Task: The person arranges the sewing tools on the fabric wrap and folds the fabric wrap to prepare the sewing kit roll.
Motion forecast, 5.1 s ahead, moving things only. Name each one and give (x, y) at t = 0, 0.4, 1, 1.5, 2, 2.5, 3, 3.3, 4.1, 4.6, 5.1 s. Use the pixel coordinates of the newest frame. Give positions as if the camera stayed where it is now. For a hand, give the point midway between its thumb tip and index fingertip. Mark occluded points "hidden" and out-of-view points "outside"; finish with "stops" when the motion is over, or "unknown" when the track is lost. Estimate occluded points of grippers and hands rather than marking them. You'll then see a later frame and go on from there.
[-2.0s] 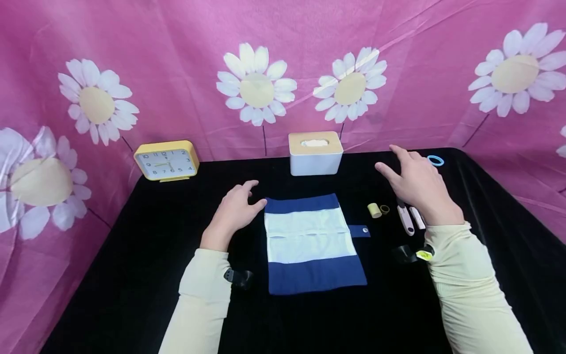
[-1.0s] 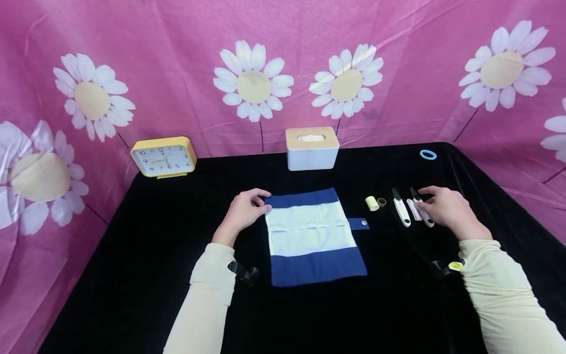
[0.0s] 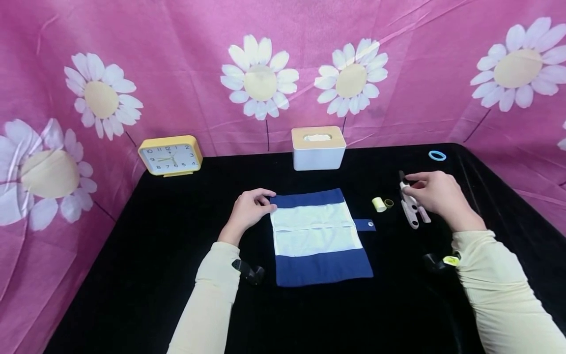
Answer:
white thread snips with black tip: (408, 192) (369, 194) (343, 197) (343, 200) stops
left hand: (280, 202) (281, 202) (280, 202) (280, 201) (280, 201) (280, 201) (280, 201) (280, 202) (280, 201) (283, 200) (334, 218)
right hand: (414, 183) (376, 185) (349, 184) (346, 185) (345, 189) stops

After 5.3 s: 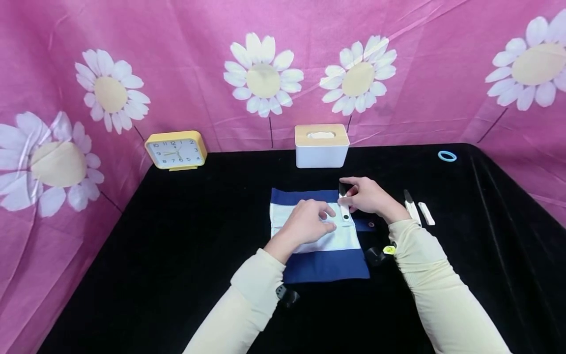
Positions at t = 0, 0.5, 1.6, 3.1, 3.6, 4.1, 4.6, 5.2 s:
white thread snips with black tip: (344, 202) (344, 203) (344, 203) (345, 218) (347, 226) (348, 229) stops
right hand: (347, 191) (347, 192) (349, 192) (349, 206) (351, 211) (352, 213) stops

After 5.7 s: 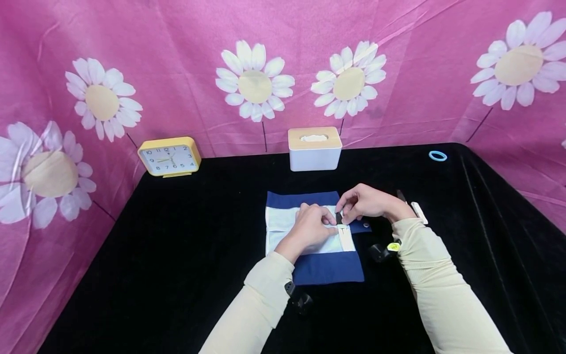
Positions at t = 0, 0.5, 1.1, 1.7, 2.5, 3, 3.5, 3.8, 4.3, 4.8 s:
small white stick-shaped sewing tool: (419, 212) (419, 212) (419, 212) (419, 212) (420, 214) (420, 212) (392, 203) (354, 206) (328, 209) (322, 211)
left hand: (344, 230) (339, 227) (330, 227) (322, 228) (325, 230) stops
right hand: (347, 218) (347, 214) (393, 188) (426, 196) (427, 206) (427, 204) (398, 195) (359, 198) (332, 200) (328, 203)

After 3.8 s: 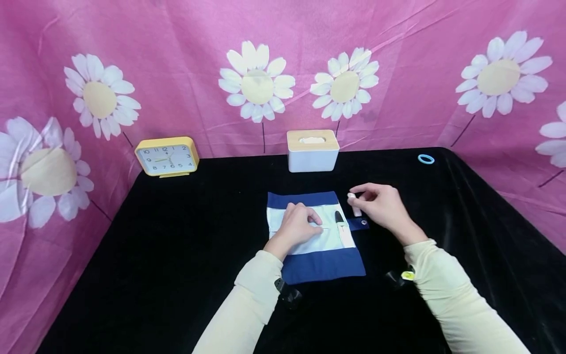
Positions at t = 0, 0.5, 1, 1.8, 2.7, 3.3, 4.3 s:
small white stick-shaped sewing tool: (355, 205) (329, 207) (323, 210) (323, 211) (322, 213) (324, 211) (323, 216)
right hand: (358, 197) (332, 199) (327, 203) (328, 205) (328, 208) (329, 206) (328, 211)

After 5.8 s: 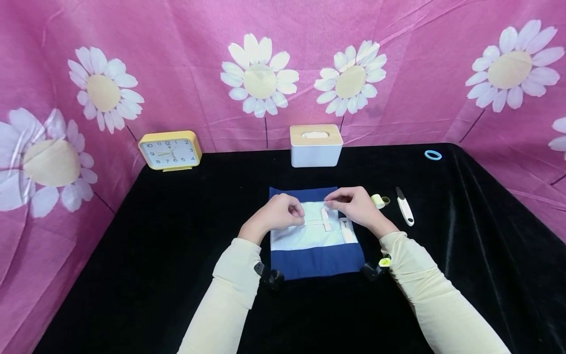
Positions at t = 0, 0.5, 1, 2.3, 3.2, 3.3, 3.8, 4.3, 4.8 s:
white thread snips with black tip: (404, 206) (404, 206) (404, 206) (405, 207) (364, 199) (353, 199) (324, 197) (318, 196) (317, 200)
right hand: (334, 202) (376, 178) (411, 183) (405, 191) (367, 179) (358, 180) (328, 177) (324, 179) (322, 183)

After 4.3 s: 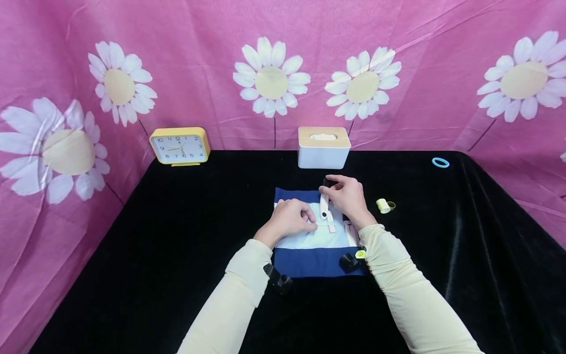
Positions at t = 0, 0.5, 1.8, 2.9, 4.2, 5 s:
white thread snips with black tip: (325, 199) (324, 202) (322, 204) (320, 217) (322, 229) (322, 232)
right hand: (331, 181) (328, 186) (326, 191) (325, 202) (326, 211) (326, 215)

